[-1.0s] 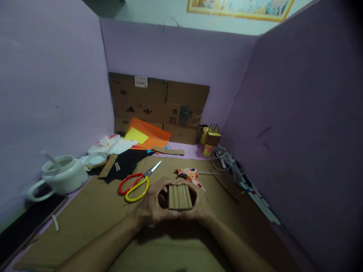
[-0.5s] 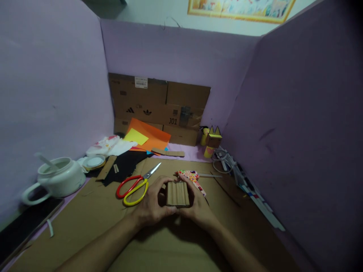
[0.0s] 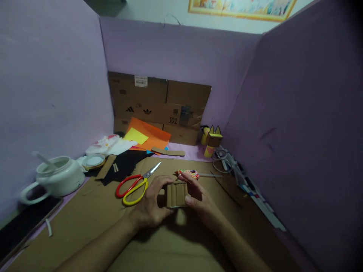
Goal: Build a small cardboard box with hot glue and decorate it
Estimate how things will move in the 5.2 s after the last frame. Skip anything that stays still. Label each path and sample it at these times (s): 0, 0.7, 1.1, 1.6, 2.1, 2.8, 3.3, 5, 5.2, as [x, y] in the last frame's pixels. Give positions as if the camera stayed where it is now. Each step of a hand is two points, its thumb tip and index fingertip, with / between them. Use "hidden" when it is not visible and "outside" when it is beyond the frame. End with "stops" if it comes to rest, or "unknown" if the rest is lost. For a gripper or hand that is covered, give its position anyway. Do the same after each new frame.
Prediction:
small cardboard box: [176, 195] [177, 197] [179, 198] [176, 192] [161, 177] [162, 179] [163, 181] [154, 174] [157, 178]
left hand: [172, 206]/[174, 184] [162, 204]/[176, 187] [162, 205]/[178, 191] [164, 197]/[175, 184] [158, 186]/[157, 168] [160, 188]/[159, 169] [160, 191]/[160, 171] [155, 184]/[154, 165] [157, 186]/[156, 167]
right hand: [187, 200]/[183, 175] [211, 177]/[209, 196] [192, 189]/[187, 186] [200, 189]/[199, 197] [205, 212]/[205, 219] [200, 203]/[202, 217] [185, 210]/[183, 214] unknown

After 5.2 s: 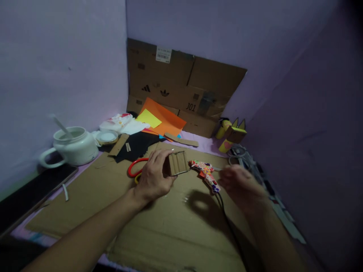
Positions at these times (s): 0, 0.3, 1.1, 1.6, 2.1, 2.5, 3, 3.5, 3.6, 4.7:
small cardboard box: [178, 164] [179, 165] [170, 157] [177, 166] [178, 166] stops
colorful patterned hot glue gun: [205, 171] [205, 171] [205, 171] [205, 171] [205, 168] [220, 156] [202, 166] [201, 163] [202, 163] [199, 165]
left hand: [172, 172]/[175, 152] [171, 174]/[175, 153] [167, 167]/[162, 146] [172, 173]/[170, 154] [175, 177]/[173, 152] [177, 161]/[170, 148] [184, 161]/[187, 167] [184, 161]/[177, 173] [184, 162]/[177, 174] [171, 168]/[170, 178]

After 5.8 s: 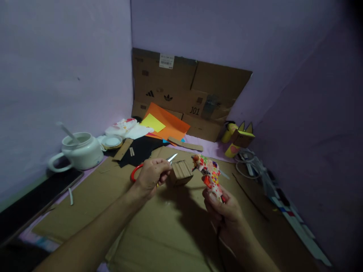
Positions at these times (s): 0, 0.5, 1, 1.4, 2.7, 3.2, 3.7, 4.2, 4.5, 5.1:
small cardboard box: [181, 172] [181, 172] [181, 172] [181, 172] [181, 172] [194, 179] [204, 187] [199, 185] [193, 186] [196, 191]
left hand: [176, 169]/[173, 172] [184, 176]/[183, 177] [182, 174]/[179, 177] [183, 177]/[180, 179] [160, 182]/[162, 164] [194, 193]/[194, 167] [202, 202]/[198, 176] [202, 198]/[193, 167] [194, 201]/[194, 172] [196, 205]/[194, 179]
right hand: [206, 195]/[205, 196] [199, 196]/[201, 184] [198, 196]/[199, 187] [204, 198]/[203, 195] [231, 176]/[231, 172] [209, 191]/[211, 166] [202, 198]/[203, 175] [212, 189]/[203, 175] [201, 198]/[206, 174] [206, 199]/[203, 202]

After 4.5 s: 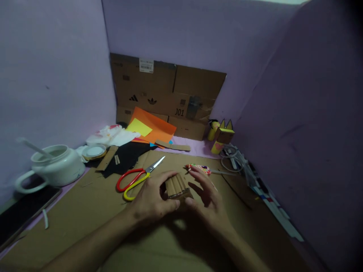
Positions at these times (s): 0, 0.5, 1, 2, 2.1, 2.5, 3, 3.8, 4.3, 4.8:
small cardboard box: [178, 188] [180, 193] [177, 189] [187, 196] [187, 197] [179, 191] [181, 187] [183, 189] [167, 213] [179, 208]
left hand: [180, 203]/[179, 174] [183, 206]/[180, 181] [177, 198]/[175, 173] [182, 194]/[177, 174] [182, 193]/[178, 177] [172, 182]/[177, 175] [167, 183]/[179, 171] [176, 182]/[177, 174] [159, 198]/[182, 179] [175, 185]/[175, 171]
right hand: [186, 199]/[190, 175] [190, 199]/[188, 203] [218, 182]/[213, 200] unknown

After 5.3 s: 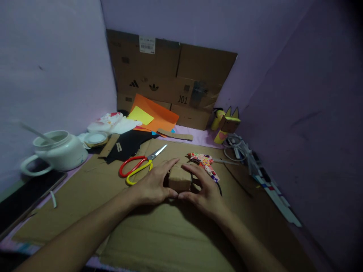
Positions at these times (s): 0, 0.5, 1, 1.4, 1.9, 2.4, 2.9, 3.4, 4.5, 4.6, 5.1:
small cardboard box: [180, 180] [179, 184] [180, 183] [180, 180] [182, 183] [186, 177] [190, 177] [185, 177] [186, 177] [184, 176] [181, 177]
left hand: [179, 194]/[181, 160] [178, 195]/[185, 170] [180, 194]/[186, 171] [180, 180]/[178, 162] [178, 189]/[180, 167] [181, 182]/[178, 161] [175, 172]/[172, 159] [181, 179]/[181, 163] [184, 187]/[179, 161] [182, 188]/[175, 159] [176, 191]/[183, 169]
right hand: [178, 195]/[181, 167] [181, 194]/[180, 175] [187, 191]/[181, 175] [187, 190]/[185, 165] [187, 185]/[185, 169] unknown

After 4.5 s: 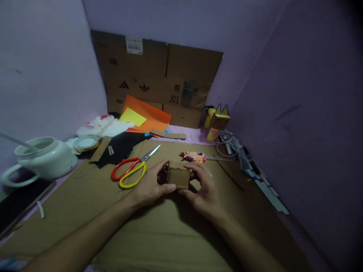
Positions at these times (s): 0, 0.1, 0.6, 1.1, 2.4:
small cardboard box: [179, 176] [177, 176] [174, 177] [173, 174] [171, 174]
left hand: [176, 186]/[172, 161] [174, 188]/[168, 159] [170, 191]/[176, 169] [171, 169]/[171, 177] [165, 178]/[167, 158]
right hand: [181, 188]/[185, 167] [181, 190]/[182, 169] [181, 191]/[179, 166] [179, 188]/[180, 166] [183, 179]/[180, 169]

